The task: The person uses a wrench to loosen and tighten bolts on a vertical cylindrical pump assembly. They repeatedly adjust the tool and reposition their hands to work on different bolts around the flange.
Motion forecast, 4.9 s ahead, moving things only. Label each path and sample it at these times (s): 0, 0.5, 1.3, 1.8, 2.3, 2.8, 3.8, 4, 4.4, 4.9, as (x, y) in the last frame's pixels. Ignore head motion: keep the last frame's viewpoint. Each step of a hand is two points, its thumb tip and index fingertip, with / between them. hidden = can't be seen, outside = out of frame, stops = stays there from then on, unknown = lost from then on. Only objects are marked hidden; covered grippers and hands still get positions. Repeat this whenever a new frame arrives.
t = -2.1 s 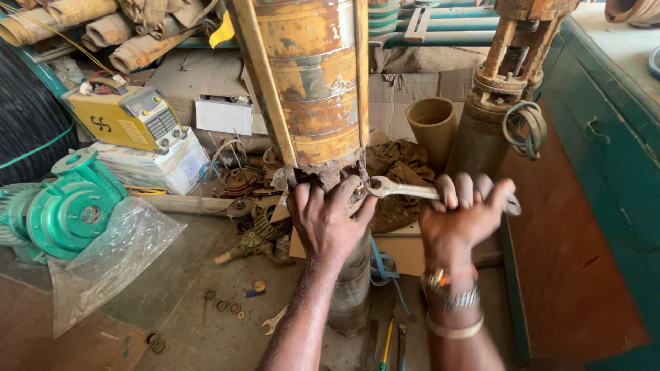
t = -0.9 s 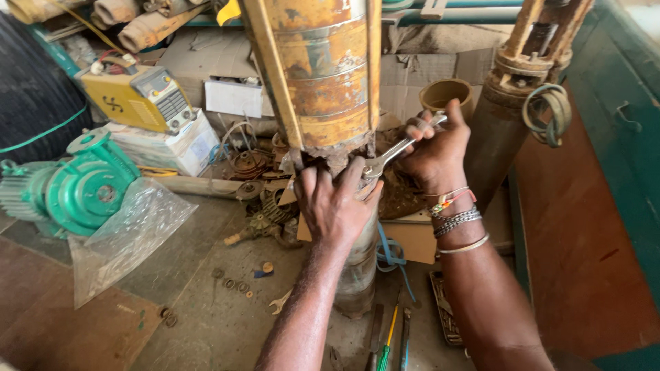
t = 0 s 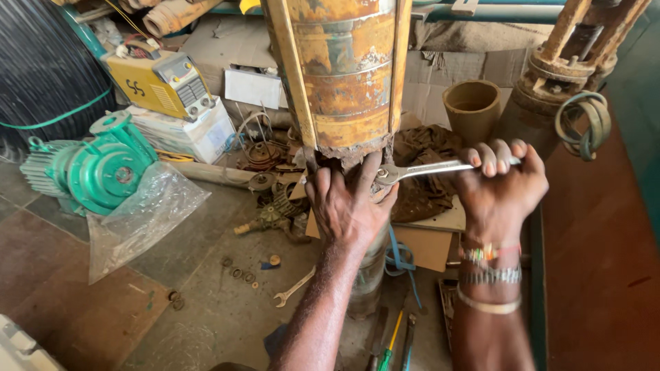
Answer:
silver combination wrench: (449, 166) (476, 208) (441, 246) (457, 251) (428, 264) (438, 258) (446, 155) (551, 144) (507, 247) (406, 288)
small steel hex nut: (383, 173) (383, 173) (383, 173) (383, 173) (383, 173) (383, 173) (383, 173) (383, 173) (383, 181) (384, 194)
left hand: (393, 188)/(378, 151) (401, 199)/(377, 155) (401, 201)/(334, 158) (393, 197)/(354, 169) (390, 196)/(353, 172) (389, 194)/(354, 178) (386, 198)/(347, 168) (384, 200)/(347, 164) (374, 190)/(368, 180) (357, 201)/(365, 181)
right hand: (527, 145)/(521, 157) (575, 225)/(554, 228) (448, 241)/(446, 243) (412, 228)/(402, 210) (397, 254)/(397, 215) (418, 264)/(457, 283) (442, 124)/(444, 117) (519, 102)/(499, 118) (492, 221)/(471, 239) (420, 260)/(400, 250)

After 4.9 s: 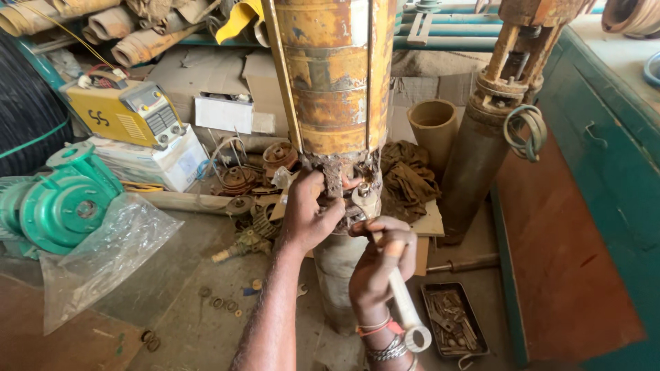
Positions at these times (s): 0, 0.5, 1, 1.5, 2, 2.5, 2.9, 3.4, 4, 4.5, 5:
silver combination wrench: (390, 266) (394, 262) (438, 262) (431, 206) (413, 259) (454, 229) (369, 269) (351, 261) (425, 264) (453, 279) (447, 273)
left hand: (339, 200)/(345, 182) (338, 205)/(347, 185) (350, 196)/(352, 184) (347, 196)/(345, 189) (346, 200)/(348, 187) (344, 199)/(342, 186) (344, 206)/(337, 179) (339, 208)/(346, 178) (360, 197)/(350, 192) (369, 195)/(354, 187) (371, 190)/(347, 177)
right hand: (400, 239)/(382, 235) (411, 213)/(384, 219) (471, 231)/(432, 235) (434, 171)/(413, 192) (431, 231)/(407, 240) (472, 191)/(439, 205) (364, 229)/(361, 236) (356, 225)/(357, 226) (443, 239)/(416, 242) (460, 245)/(433, 254) (454, 244)/(431, 253)

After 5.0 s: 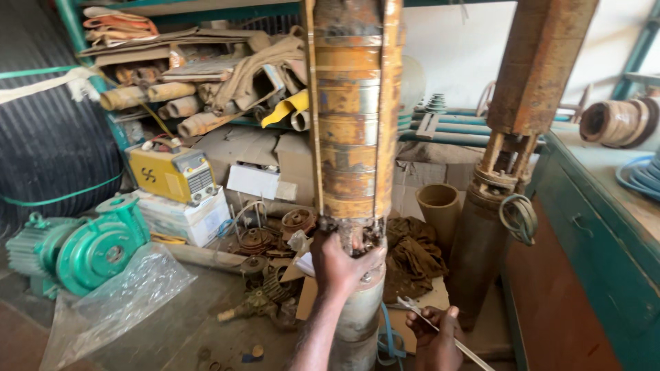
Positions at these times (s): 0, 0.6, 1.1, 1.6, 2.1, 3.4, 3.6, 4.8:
silver combination wrench: (451, 338) (448, 337) (444, 337) (447, 340) (446, 337) outside outside outside
small steel hex nut: (372, 247) (373, 245) (372, 248) hidden hidden (371, 243) (370, 248) (411, 247)
left hand: (379, 249)/(360, 236) (382, 249)/(363, 244) (373, 252)/(366, 240) (382, 248)/(363, 237) (379, 245)/(354, 227) (386, 248)/(357, 238) (371, 252)/(362, 233) (358, 256)/(359, 232)
right hand: (456, 309)/(435, 317) (450, 309)/(431, 320) (443, 307)/(424, 318) (445, 308)/(426, 319) (443, 308)/(425, 320) (398, 346)/(397, 346) (402, 290)/(404, 286) (412, 253)/(410, 247)

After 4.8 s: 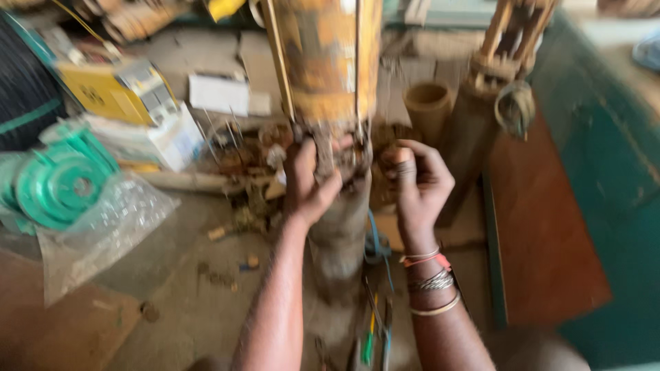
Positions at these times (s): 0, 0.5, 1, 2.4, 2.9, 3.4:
left hand: (337, 171)/(337, 142) (337, 170)/(325, 160) (340, 178)/(336, 160) unknown
right hand: (399, 161)/(396, 155) (363, 350)/(367, 344) (376, 338)/(390, 326) outside outside unknown

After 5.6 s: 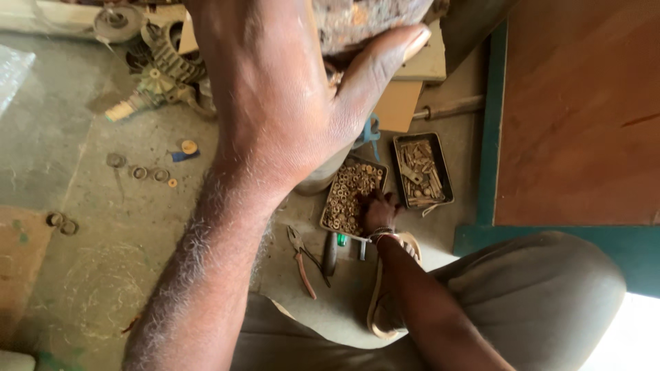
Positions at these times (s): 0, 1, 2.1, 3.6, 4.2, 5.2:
small shiny hex nut: hidden outside (384, 4) (395, 1) outside outside
left hand: (387, 60)/outside (370, 87)/outside (367, 89)/outside (365, 91)/outside (371, 85)/outside (365, 82)/outside
right hand: (369, 204)/(370, 203) (404, 2)/outside (372, 39)/outside (378, 38)/outside (355, 45)/outside (383, 40)/outside

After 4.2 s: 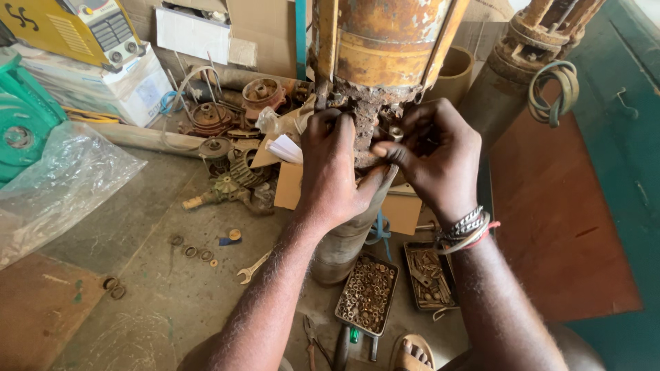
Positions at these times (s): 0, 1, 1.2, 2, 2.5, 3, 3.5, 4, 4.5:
silver combination wrench: hidden hidden hidden (368, 266) (367, 285) (427, 266) (475, 137) (430, 108) (494, 227)
black tray of nuts and washers: (367, 294) (367, 294) (367, 294) (328, 325) (321, 319) stops
left hand: (385, 166)/(355, 119) (382, 166)/(352, 116) (383, 164)/(345, 104) (378, 157)/(357, 111) (386, 163)/(350, 112) (384, 156)/(337, 100) (396, 166)/(403, 120) (383, 165)/(390, 121) (388, 170)/(391, 124)
right hand: (379, 146)/(408, 129) (390, 145)/(416, 131) (419, 197)/(424, 202) outside (357, 311)/(363, 305) (384, 260)/(388, 264) (511, 126)/(496, 130) (463, 91)/(448, 102) (529, 201)/(478, 186)

